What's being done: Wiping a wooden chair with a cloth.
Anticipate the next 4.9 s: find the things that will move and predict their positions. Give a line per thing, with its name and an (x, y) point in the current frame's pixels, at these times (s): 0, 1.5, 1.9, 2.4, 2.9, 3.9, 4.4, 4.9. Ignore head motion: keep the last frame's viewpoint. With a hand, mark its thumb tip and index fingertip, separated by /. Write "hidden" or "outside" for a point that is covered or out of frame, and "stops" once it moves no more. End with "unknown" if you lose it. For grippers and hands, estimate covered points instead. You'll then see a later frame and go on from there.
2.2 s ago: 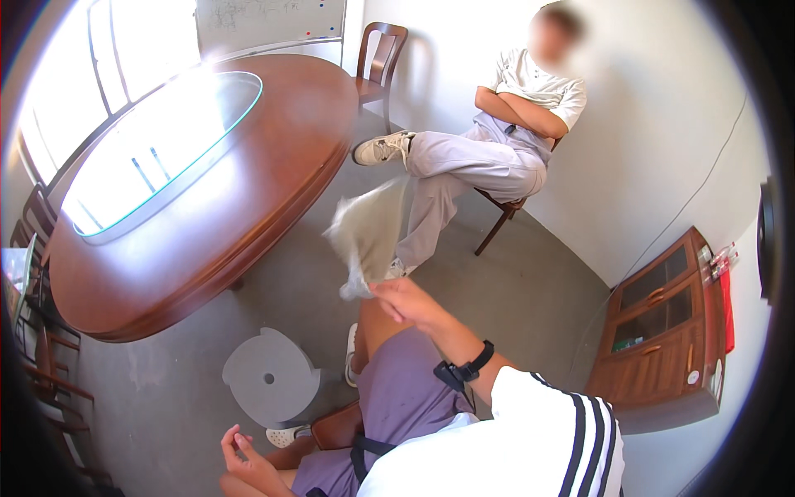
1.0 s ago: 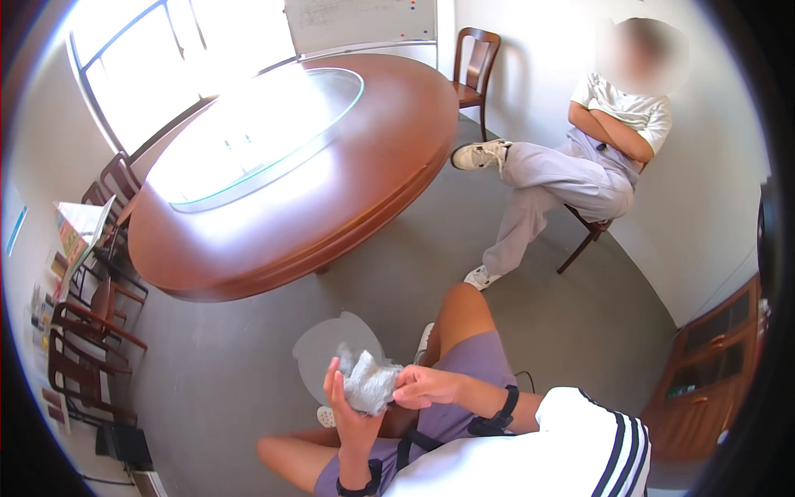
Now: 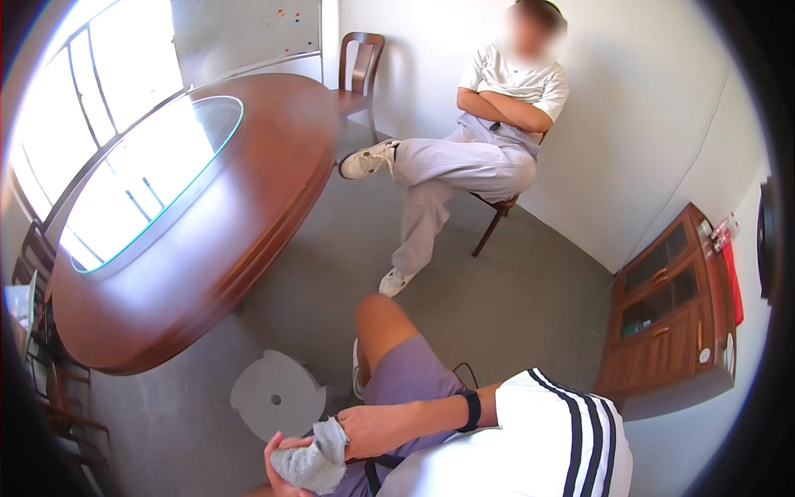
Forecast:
grey cloth: (313, 461) (336, 472) (289, 447) (289, 453) (256, 455) (302, 434) (336, 424) (357, 423)
left hand: (311, 481)/(291, 438) (290, 458)/(290, 442) (285, 457)/(280, 445) (299, 461)/(281, 445) (243, 465)/(256, 436) (323, 436)/(268, 415) (365, 441)/(300, 405) (346, 437)/(334, 415)
right hand: (350, 459)/(335, 461) (357, 469)/(360, 486) (326, 457)/(305, 447) (327, 465)/(308, 448) (326, 435)/(292, 407) (334, 439)/(300, 401) (357, 425)/(321, 385) (369, 408)/(323, 394)

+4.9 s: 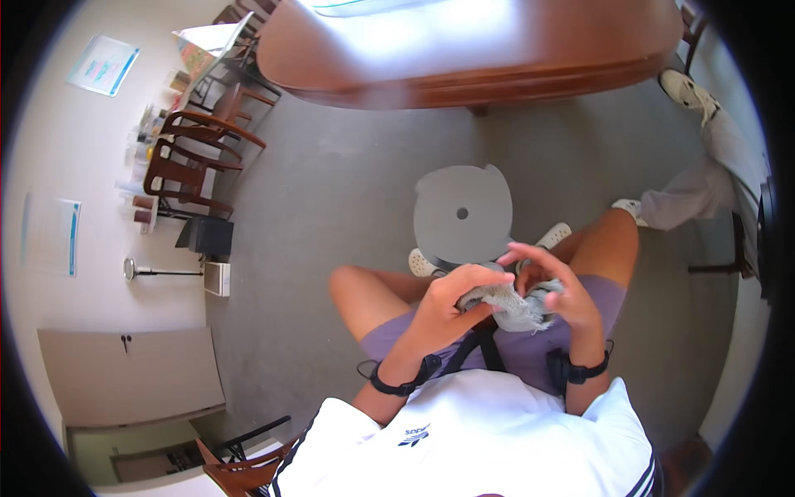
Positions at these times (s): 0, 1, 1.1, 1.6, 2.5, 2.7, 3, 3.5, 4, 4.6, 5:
grey cloth: (515, 306) (499, 285) (499, 285) (512, 265) (517, 264) (521, 260) (539, 265) (531, 290) (517, 298) (526, 311) (465, 308)
grey-blue plastic stool: (462, 214) (462, 214) (462, 214) (455, 218) (462, 217) (473, 221) (489, 223) (444, 198) (390, 186) (298, 178) (289, 142)
left hand: (492, 307)/(506, 280) (425, 243)/(432, 232) (419, 236)/(424, 224) (412, 202)/(407, 208) (416, 195)/(426, 204) (430, 192)/(433, 204) (445, 186)/(441, 201) (395, 167)/(402, 184) (346, 178)/(356, 200) (286, 184)/(295, 205) (280, 158)/(277, 182)
right hand: (542, 306)/(513, 251) (506, 290)/(510, 285) (507, 288)/(513, 285) (520, 257)/(527, 267) (524, 258)/(526, 267) (533, 252)/(529, 256) (550, 252)/(542, 255) (523, 274)/(528, 287) (504, 290)/(520, 293) (508, 314)/(532, 320) (450, 302)/(472, 312)

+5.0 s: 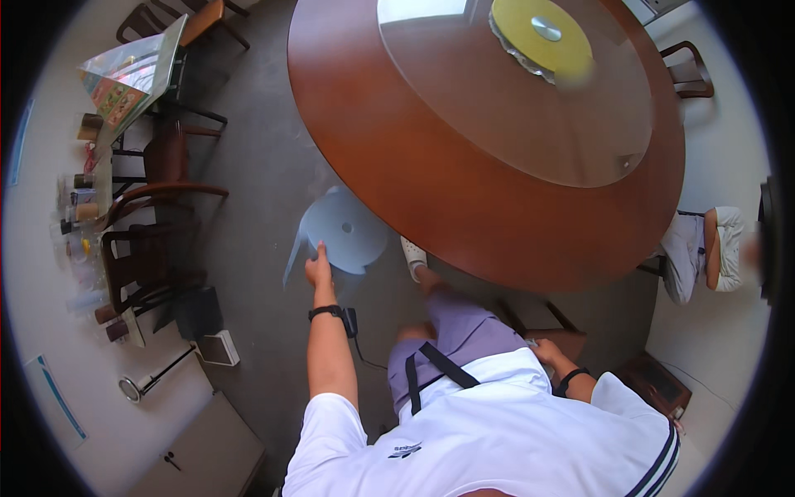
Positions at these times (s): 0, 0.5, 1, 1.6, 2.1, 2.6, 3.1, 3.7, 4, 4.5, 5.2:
grey cloth: (532, 344) (522, 407) (511, 381) (494, 342) (349, 213) (220, 180) (258, 214) (153, 203) (149, 217) (134, 179) (149, 279)
grey-blue plastic stool: (343, 231) (334, 163) (333, 150) (327, 149) stops
wooden chair: (165, 164) (165, 164) (165, 164) (165, 164) (165, 164) (165, 164) (161, 187) (158, 190) (154, 185) (144, 172) (193, 225)
left hand: (320, 241)/(312, 260) (319, 182)/(327, 189) (327, 172)/(336, 176) (337, 184)/(350, 191) (230, 288)/(236, 288) (130, 258)/(142, 244) (130, 234)/(135, 220) (124, 232)/(129, 222) (119, 230)/(128, 216) (101, 211)/(116, 194) (107, 204)/(137, 202)
right hand: (527, 345)/(531, 343) (521, 401)/(521, 403) (504, 413)/(507, 416) (498, 339)/(505, 339) (355, 225)/(368, 213) (223, 183)/(235, 175) (250, 219)/(268, 211) (157, 211)/(158, 208) (151, 201)/(151, 197) (131, 146)/(136, 154) (155, 271)/(168, 256)

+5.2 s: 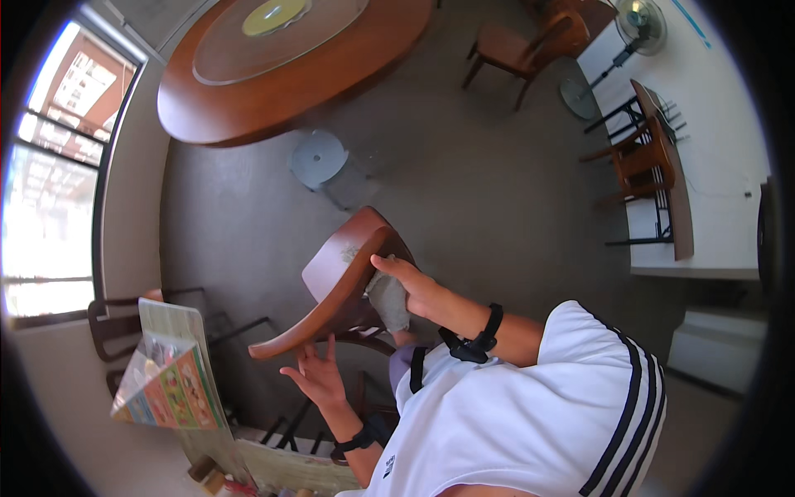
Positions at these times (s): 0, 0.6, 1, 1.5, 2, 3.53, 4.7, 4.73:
grey cloth: (388, 298) (513, 154) (520, 113) (523, 171) (584, 137) (530, 7) (437, 20) (434, 20)
wooden chair: (348, 276) (454, 159) (482, 111) (474, 121) (453, 155) (476, 103) stops
wooden chair: (522, 52) (522, 52) (522, 52) (522, 52) (522, 52) (522, 52) (500, 67) (500, 67)
left hand: (278, 372)/(296, 333) (403, 109)/(422, 114) (431, 67)/(457, 81) (420, 67)/(442, 80) (374, 139)/(397, 139) (535, 10)/outside (487, 50)/(476, 56) (487, 51)/(475, 57)
right hand: (376, 255)/(367, 262) (532, 123)/(514, 130) (531, 99)/(522, 102) (541, 170)/(525, 172) (585, 148)/(584, 149) (530, 6)/(523, 7) (441, 11)/(435, 11) (447, 11)/(439, 11)

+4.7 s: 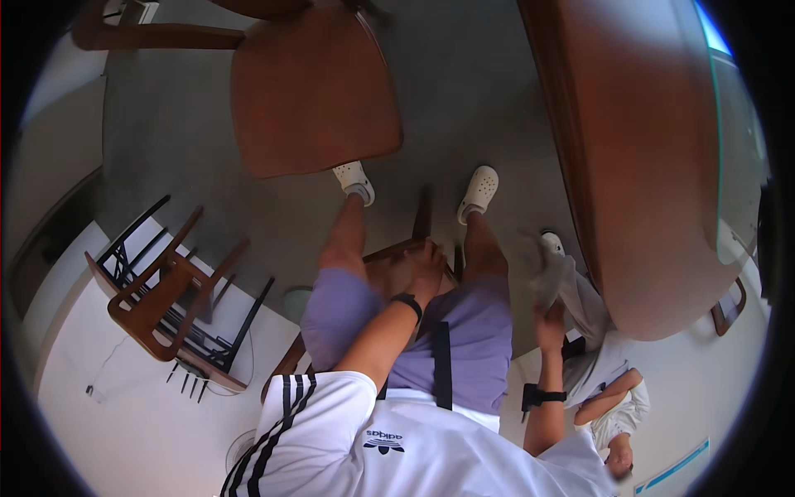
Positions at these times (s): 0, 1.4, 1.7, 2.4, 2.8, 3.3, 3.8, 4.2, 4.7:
grey cloth: (545, 276) (521, 271) (568, 309) (431, 104) (451, 88) (502, 102) (471, 214) (431, 309) (426, 283)
wooden chair: (311, 81) (311, 81) (311, 81) (321, 79) (337, 76) (389, 74) (390, 55) stops
wooden chair: (400, 267) (424, 233) (407, 247) (407, 247) (407, 247) (407, 247) (407, 247) hidden hidden
left hand: (437, 280)/(448, 258) (434, 213)/(433, 192) (313, 134)/(310, 111) (228, 135)/(251, 124) (239, 133)/(268, 121) (279, 125)/(306, 114) (388, 190)/(369, 142) (429, 294)/(429, 280) (400, 298)/(395, 268)
right hand: (534, 307)/(546, 299) (524, 267)/(532, 268) (580, 325)/(584, 309) (432, 93)/(422, 91) (443, 79)/(437, 83) (501, 98)/(492, 99) (487, 215)/(473, 194) (442, 327)/(447, 307) (474, 273)/(474, 262)

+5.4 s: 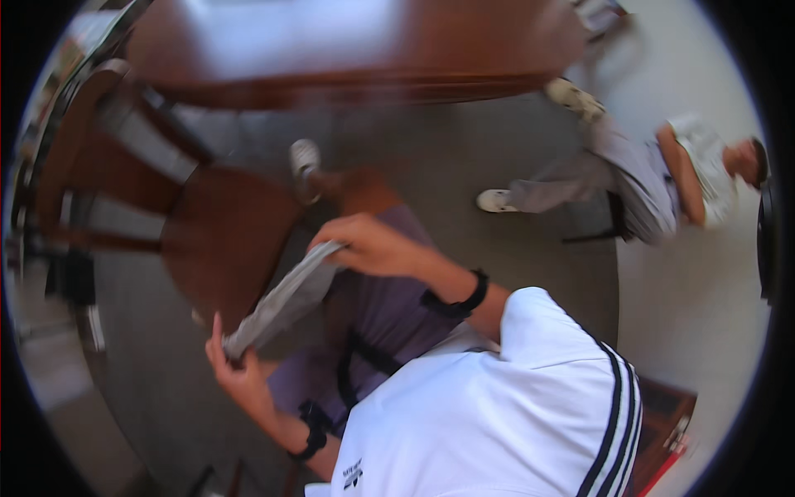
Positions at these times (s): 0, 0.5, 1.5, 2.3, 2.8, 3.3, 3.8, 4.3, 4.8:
grey cloth: (286, 298) (310, 291) (339, 272) (368, 262) (359, 268) (305, 289) (290, 297) (245, 239) (257, 233)
left hand: (250, 346)/(219, 317) (260, 333)/(248, 315) (244, 313)/(242, 300) (256, 305)/(257, 280) (240, 324)/(239, 304) (229, 337)/(226, 313) (245, 341)/(249, 336) (255, 256)/(218, 242) (272, 265)/(260, 239)
right hand: (329, 258)/(315, 250) (372, 250)/(358, 244) (392, 225)/(377, 222) (441, 218)/(431, 199) (446, 218)/(440, 193) (387, 239)/(360, 220) (334, 231)/(333, 240) (272, 239)/(240, 205) (294, 234)/(260, 220)

